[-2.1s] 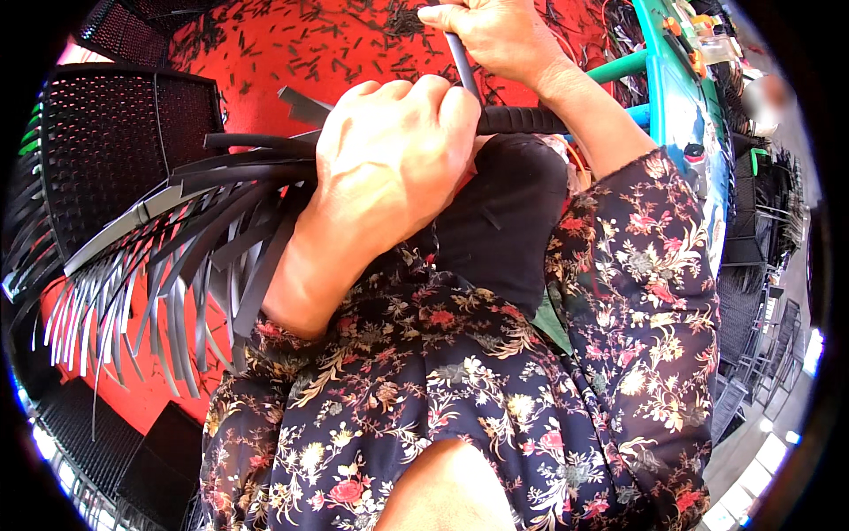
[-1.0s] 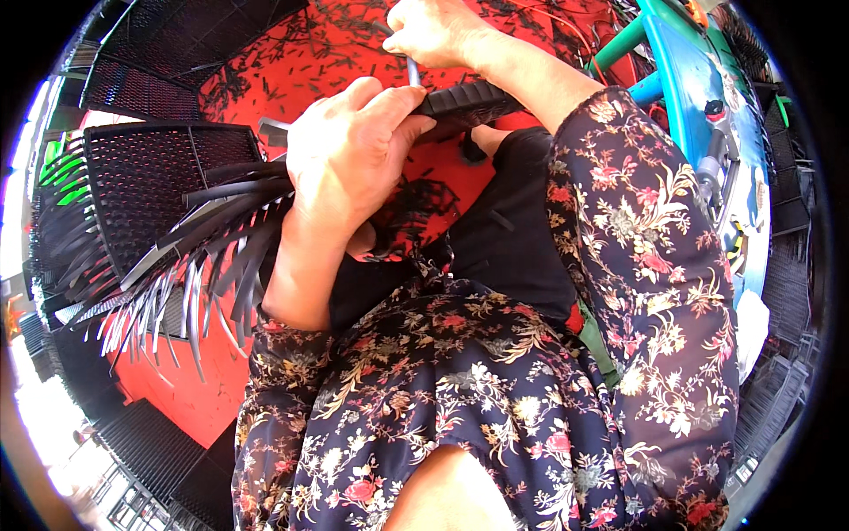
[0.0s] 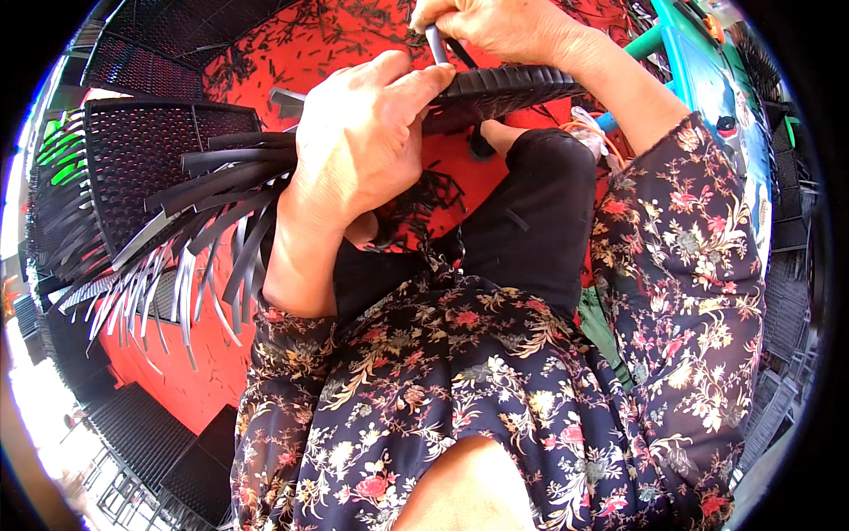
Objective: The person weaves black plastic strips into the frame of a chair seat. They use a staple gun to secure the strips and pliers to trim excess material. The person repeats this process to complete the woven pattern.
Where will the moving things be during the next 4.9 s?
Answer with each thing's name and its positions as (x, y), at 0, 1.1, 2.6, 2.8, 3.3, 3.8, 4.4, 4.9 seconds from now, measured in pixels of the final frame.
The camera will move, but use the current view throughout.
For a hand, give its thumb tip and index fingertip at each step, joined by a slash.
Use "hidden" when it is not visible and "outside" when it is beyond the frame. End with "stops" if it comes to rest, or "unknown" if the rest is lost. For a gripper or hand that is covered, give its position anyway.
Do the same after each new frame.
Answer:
black woven chair seat panel: (464, 100) (445, 96) (470, 99) (470, 100) (463, 99) (467, 95) (466, 105) (448, 133)
gray pneumatic staple gun: (728, 135) (728, 135) (728, 135) (728, 135) (728, 135) (728, 135) (728, 135) (723, 173)
black plastic strip: (436, 45) (432, 95) (443, 64) (446, 72) (454, 97) (456, 92) hidden hidden
left hand: (415, 104)/(449, 69) (419, 98)/(445, 72) (445, 107)/(443, 83) (444, 110)/(438, 93) (444, 109)/(441, 95) (439, 108)/(441, 84) (405, 107)/(414, 81) (414, 155)/(412, 127)
right hand: (445, 24)/(424, 32) (446, 120)/(435, 105) (418, 58)/(421, 60) (435, 38)/(443, 28) (469, 110)/(461, 81) (478, 100)/(480, 75) (592, 72)/(610, 42) (713, 163)/(713, 172)

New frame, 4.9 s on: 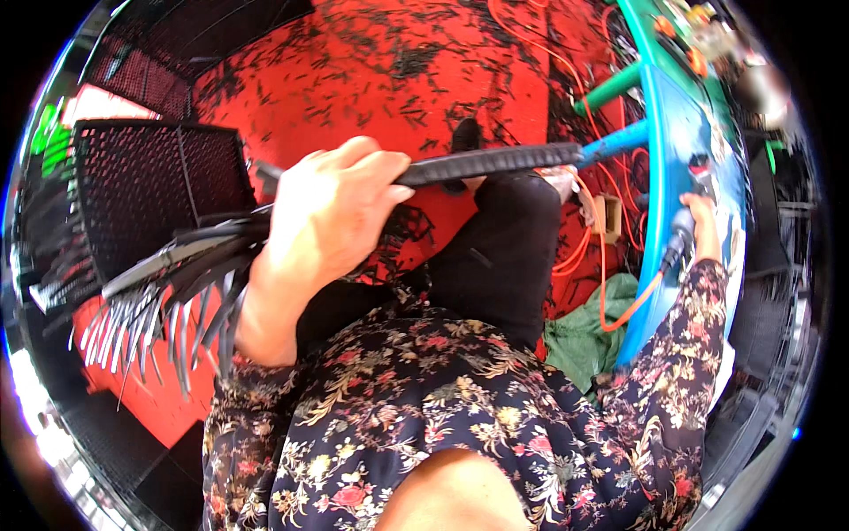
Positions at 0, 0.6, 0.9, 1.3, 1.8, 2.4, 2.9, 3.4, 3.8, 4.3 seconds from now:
black woven chair seat panel: (431, 170) (467, 157) (477, 160) (324, 196) (317, 196) (464, 148) (398, 145) (376, 122) (381, 132) (398, 137)
gray pneumatic staple gun: (692, 202) (676, 194) (603, 218) (597, 221) (593, 224) (708, 206) (703, 198) stops
yellow-handled cutting pliers: hidden hidden hidden hidden hidden hidden hidden (717, 337) (519, 107) (480, 93)
black plastic strip: hidden hidden hidden hidden hidden hidden (321, 72) (334, 41) (389, 66) (411, 69)
left hand: (397, 191)/(397, 162) (432, 167)/(445, 143) (447, 168)/(460, 152) (457, 164)/(466, 150) (450, 167)/(467, 144) (418, 130)/(419, 116) (308, 99)/(320, 52) (335, 78)/(341, 47) (384, 72)/(385, 66) (404, 77)/(413, 67)
right hand: (683, 193)/(683, 202) (673, 243)/(667, 231) (581, 315)/(579, 293) (576, 317)/(575, 293) (572, 310)/(562, 266) (689, 205)/(708, 187) (716, 247)/(729, 247) (702, 338)/(718, 320) (541, 139)/(552, 94) (505, 106)/(512, 81)

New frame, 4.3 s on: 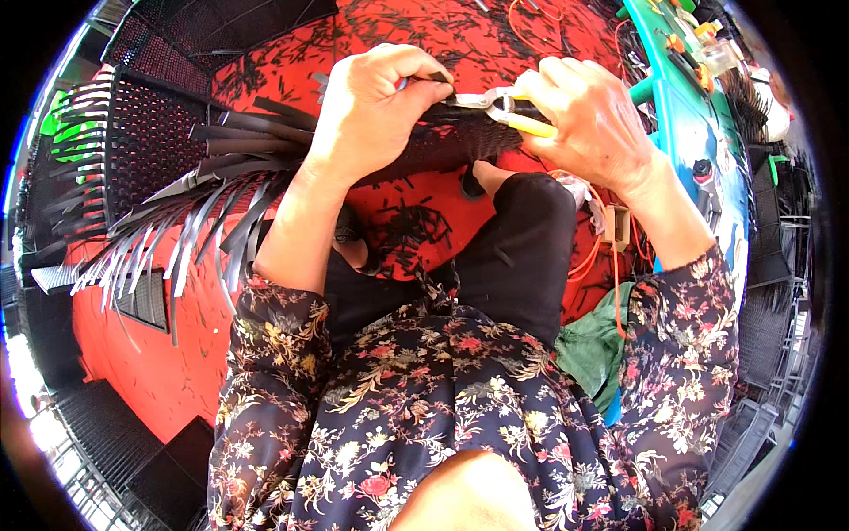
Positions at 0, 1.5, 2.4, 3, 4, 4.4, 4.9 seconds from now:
black woven chair seat panel: (424, 143) (523, 125) (425, 127) (435, 126) (349, 61) (441, 104) (522, 66)
yellow-handled cutting pliers: (507, 109) hidden (755, 405) hidden hidden hidden hidden
black plastic strip: hidden hidden hidden hidden outside outside (587, 0)
left hand: (432, 87)/(441, 78) (513, 184)/(472, 104) (440, 74)/(430, 59) outside (542, 95)/(546, 86) (495, 30)/(487, 26) (497, 44)/(505, 26)
right hand: (525, 119)/(532, 95) (414, 352)/(410, 348) (533, 110)/(538, 82) (571, 102)/(570, 74) (488, 25)/(493, 23) (522, 9)/(531, 15) (568, 2)/(568, 32)

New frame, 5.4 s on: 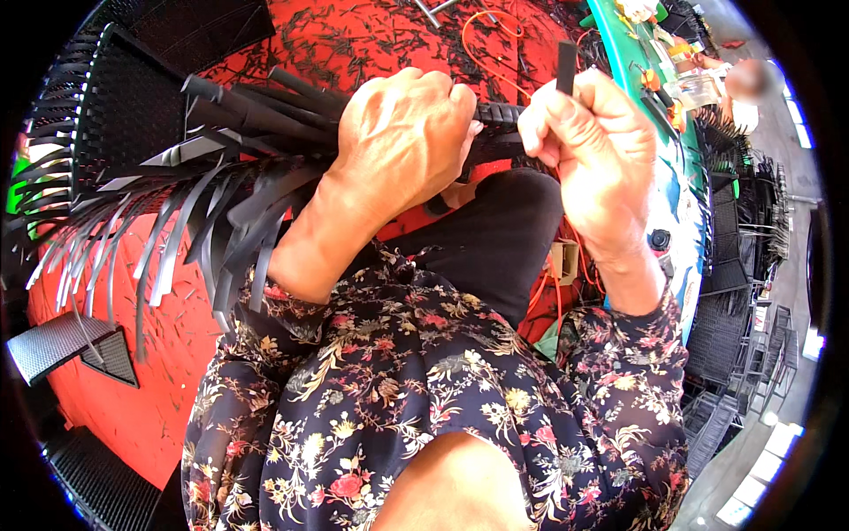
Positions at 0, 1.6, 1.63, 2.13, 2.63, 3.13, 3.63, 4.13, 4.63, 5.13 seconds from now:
black woven chair seat panel: (488, 135) (468, 145) (466, 145) (463, 145) (457, 145) (444, 145) (448, 141) (474, 143) (491, 143) (487, 146)
black plastic strip: (566, 70) (446, 90) (448, 89) (465, 83) (461, 95) (457, 112) (459, 121) (473, 111) (470, 84) (458, 95)
left hand: (470, 126)/(456, 111) (441, 128)/(469, 99) (440, 127)/(470, 98) (434, 129)/(469, 93) (433, 128)/(464, 97) (430, 118)/(457, 90) (433, 122)/(463, 94) (446, 132)/(452, 107) (465, 145)/(451, 115) (452, 145)/(468, 118)
right hand: (542, 87)/(546, 118) (470, 97)/(452, 90) (472, 91)/(458, 87) (464, 88)/(451, 82) (470, 99)/(451, 75) (461, 124)/(469, 112) (466, 147)/(463, 134) (488, 113)/(487, 106) (467, 98)/(459, 93) (453, 106)/(452, 114)

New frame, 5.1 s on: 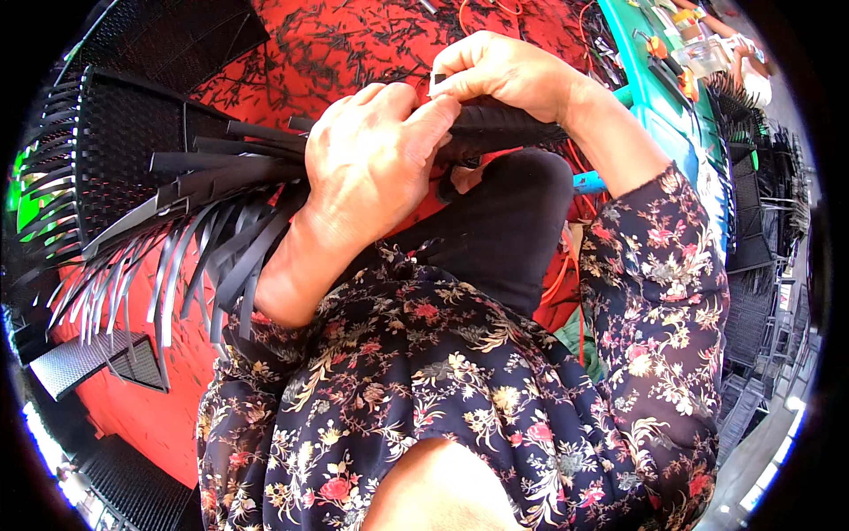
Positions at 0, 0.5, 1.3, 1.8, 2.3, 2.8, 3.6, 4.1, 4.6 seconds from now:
black woven chair seat panel: (471, 133) (446, 145) (456, 92) (505, 97) (489, 141) (486, 132) (353, 167) stops
gray pneumatic staple gun: (684, 244) (684, 244) (684, 244) (684, 244) (677, 243) (691, 263) (605, 253) (593, 246) (614, 244)
black plastic strip: (436, 84) (454, 116) hidden hidden hidden hidden hidden hidden hidden
left hand: (435, 135)/(445, 106) (437, 127)/(445, 109) (449, 31)/(460, 15) (458, 97)/(468, 73) (458, 161)/(467, 137) (460, 138)/(463, 117) (483, 147)/(491, 133) (483, 150)/(493, 133) (475, 147)/(491, 130)
right hand: (433, 96)/(434, 104) (460, 136)/(475, 101) (472, 51)/(488, 29) (611, 130)/(632, 108) (664, 236)/(669, 243) (672, 272)/(678, 257) (567, 326)/(573, 318) (558, 327)/(565, 315) (587, 320)/(589, 294)

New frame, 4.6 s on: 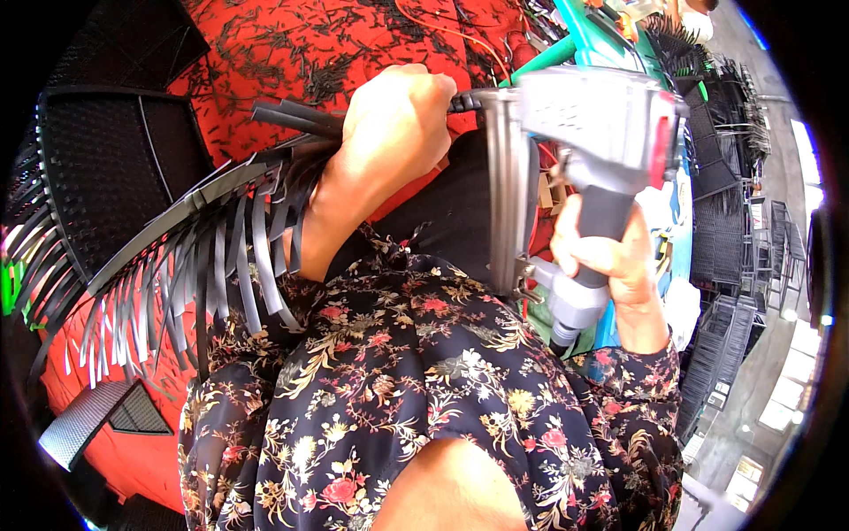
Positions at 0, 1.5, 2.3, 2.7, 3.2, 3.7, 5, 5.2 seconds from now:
black woven chair seat panel: (305, 153) (323, 78) (328, 83) (330, 77) (350, 72) (360, 77) (362, 80) (343, 90)
gray pneumatic staple gun: (584, 166) (650, 170) stops
yellow-handled cutting pliers: hidden (654, 334) (655, 338) (646, 347) (703, 297) outside (662, 299) hidden
left hand: (429, 113)/(441, 95) (306, 20)/outside (332, 18)/outside outside outside outside (364, 63)/(353, 48) (379, 40)/outside
right hand: (577, 245)/(571, 224) (653, 324)/(661, 330) (652, 332)/(656, 333) (650, 336)/(652, 335) (723, 285)/(713, 277) (500, 34)/outside (663, 269)/(663, 275) (652, 269)/(664, 272)

